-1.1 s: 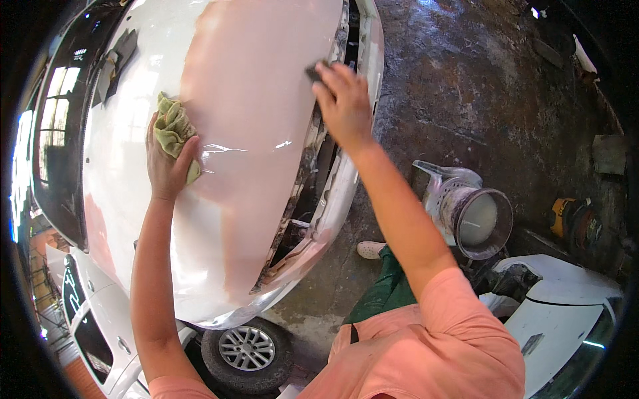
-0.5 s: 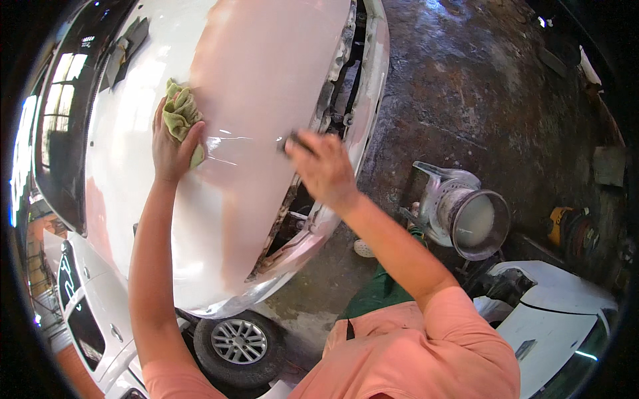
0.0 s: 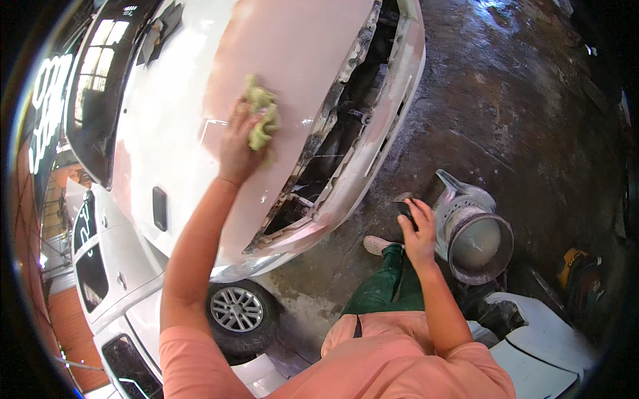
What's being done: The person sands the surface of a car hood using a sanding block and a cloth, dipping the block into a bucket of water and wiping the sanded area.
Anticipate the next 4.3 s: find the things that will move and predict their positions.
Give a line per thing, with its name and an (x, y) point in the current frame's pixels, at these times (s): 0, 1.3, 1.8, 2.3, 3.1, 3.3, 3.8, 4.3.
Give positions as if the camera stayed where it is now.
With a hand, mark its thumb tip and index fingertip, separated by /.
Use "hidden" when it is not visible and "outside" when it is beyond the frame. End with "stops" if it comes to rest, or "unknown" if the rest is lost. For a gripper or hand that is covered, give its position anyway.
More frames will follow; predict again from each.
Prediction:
green cloth: (261, 113) hidden (471, 246) stops
left hand: (264, 134)/(260, 109) (467, 273)/(475, 258) (286, 200)/(272, 162) (318, 147)/(309, 104) (299, 178)/(294, 137) (304, 153)/(298, 111) (288, 184)/(276, 143) (267, 223)/(252, 194)
right hand: (401, 218)/(407, 201) (482, 250)/(487, 249) (495, 257)/(499, 256) (497, 287)/(498, 282) (408, 341)/(411, 345) (405, 343)/(409, 347) (427, 338)/(433, 340) (439, 326)/(447, 326)

